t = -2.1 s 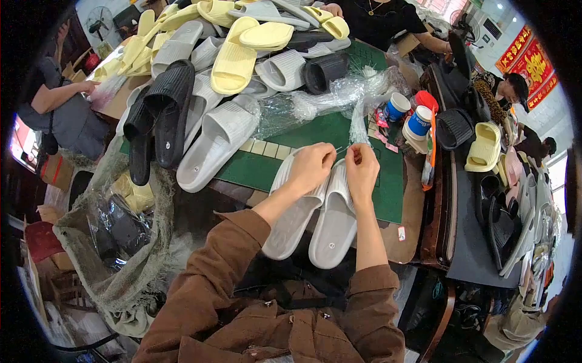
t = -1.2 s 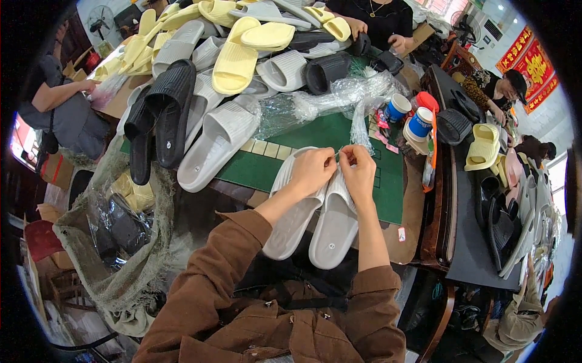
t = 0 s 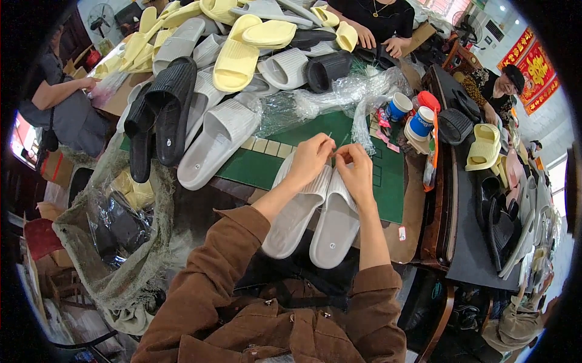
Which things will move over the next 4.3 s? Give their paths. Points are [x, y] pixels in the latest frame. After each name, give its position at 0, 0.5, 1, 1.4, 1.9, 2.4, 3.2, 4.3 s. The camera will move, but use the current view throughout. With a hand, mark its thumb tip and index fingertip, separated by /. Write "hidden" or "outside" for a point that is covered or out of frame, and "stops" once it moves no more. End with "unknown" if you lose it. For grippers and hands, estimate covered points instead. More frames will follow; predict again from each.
thin clear plastic tag fastener: [333, 152] [336, 150] [342, 152] [339, 152] [342, 156] [345, 153] [344, 155] [338, 153]
left hand: [332, 144]/[330, 146] [333, 156]/[330, 155] [332, 158]/[332, 158] [331, 158]/[330, 157] [335, 156]/[334, 154] [338, 155]/[335, 155] [337, 156]/[335, 157] [338, 150]/[332, 147]
right hand: [337, 158]/[338, 154] [341, 155]/[343, 153] [349, 151]/[351, 150] [348, 151]/[350, 150] [348, 153]/[350, 152] [351, 153]/[353, 152] [349, 155]/[351, 155] [341, 157]/[341, 155]

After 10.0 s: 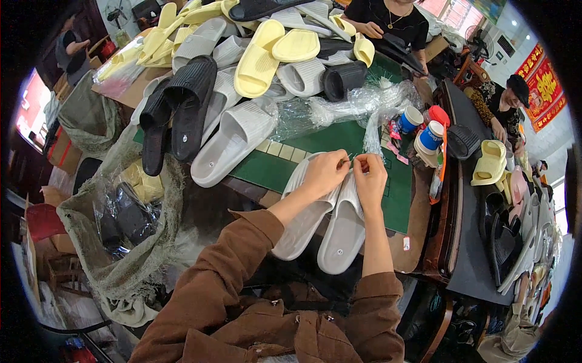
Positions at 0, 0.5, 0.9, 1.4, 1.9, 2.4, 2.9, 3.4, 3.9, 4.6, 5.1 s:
thin clear plastic tag fastener: [352, 161] [348, 160] [349, 157] [339, 159] [349, 158] [348, 157] [355, 156] [343, 156] [350, 157] [357, 155] [356, 150]
left hand: [347, 164]/[343, 163] [345, 163]/[342, 163] [348, 156]/[343, 158] [338, 142]/[336, 144] [344, 163]/[345, 154] [342, 160]/[345, 153] [340, 162]/[345, 160] [341, 161]/[342, 158] [341, 160]/[343, 159] [344, 165]/[345, 165] [345, 155]/[344, 152]
right hand: [358, 162]/[359, 160] [356, 163]/[357, 161] [352, 164]/[352, 162] [346, 167]/[345, 164] [354, 163]/[355, 161] [350, 165]/[351, 162] [374, 154]/[370, 147] [348, 158]/[347, 151] [360, 154]/[357, 151] [376, 140]/[374, 141] [383, 138]/[379, 136]

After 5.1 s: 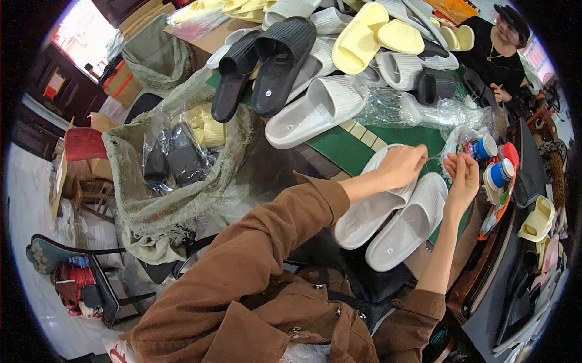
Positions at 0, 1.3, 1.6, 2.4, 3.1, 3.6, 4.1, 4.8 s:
thin clear plastic tag fastener: [434, 160] [423, 160] [416, 154] [423, 161] stops
black slide slipper: [234, 76] [230, 74] [211, 95] [217, 89] [265, 30] [273, 33] [275, 38] [276, 39]
black slide slipper with size sticker: [281, 64] [281, 64] [256, 73] [268, 105] outside [329, 42] [331, 51] [345, 47]
left hand: [423, 161]/[422, 158] [222, 116]/[208, 107] [233, 151]/[218, 142] [247, 90]/[244, 78] outside [310, 32]/[311, 10] [310, 39]/[310, 31] [321, 41]/[316, 36]
right hand: [462, 158]/[458, 154] [445, 157]/[439, 155] [440, 154]/[434, 152] [443, 158]/[437, 157] stops

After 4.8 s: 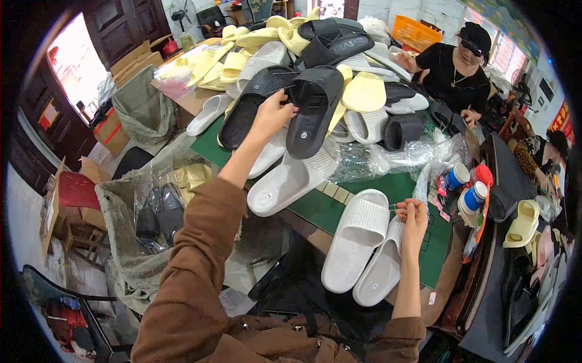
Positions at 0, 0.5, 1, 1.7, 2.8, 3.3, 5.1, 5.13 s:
thin clear plastic tag fastener: [393, 207] [397, 207] [397, 207] [396, 206] [395, 205] [394, 204] [407, 203] [406, 204]
left hand: [292, 105]/[288, 98] [234, 157]/[224, 146] [233, 167]/[218, 155] [227, 190]/[228, 183] [231, 194]/[220, 189] [385, 201]/[384, 192] [403, 212]/[404, 215] [404, 211]/[404, 214]

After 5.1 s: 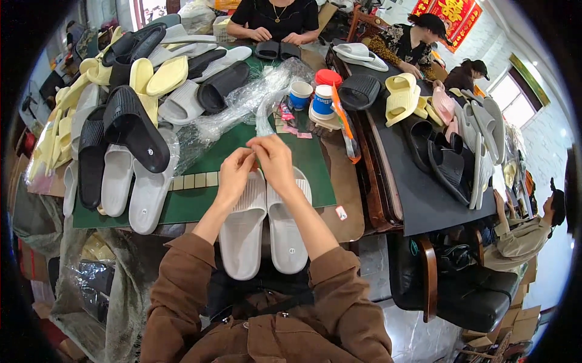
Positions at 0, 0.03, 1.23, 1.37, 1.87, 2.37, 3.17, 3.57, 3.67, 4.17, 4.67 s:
thin clear plastic tag fastener: [250, 149] [250, 149] [259, 146] [255, 151] [268, 151] [267, 152] [254, 155] [263, 155] [266, 156] [258, 154] [268, 156]
right hand: [258, 141]/[256, 139] [259, 144]/[256, 141] [266, 139]/[261, 133] [263, 145]/[258, 140] [282, 137]/[277, 133] [281, 139]/[275, 135] [258, 159]/[261, 158] [274, 153]/[277, 154] [276, 153]/[278, 154] [263, 155]/[266, 155] [273, 152]/[276, 153]

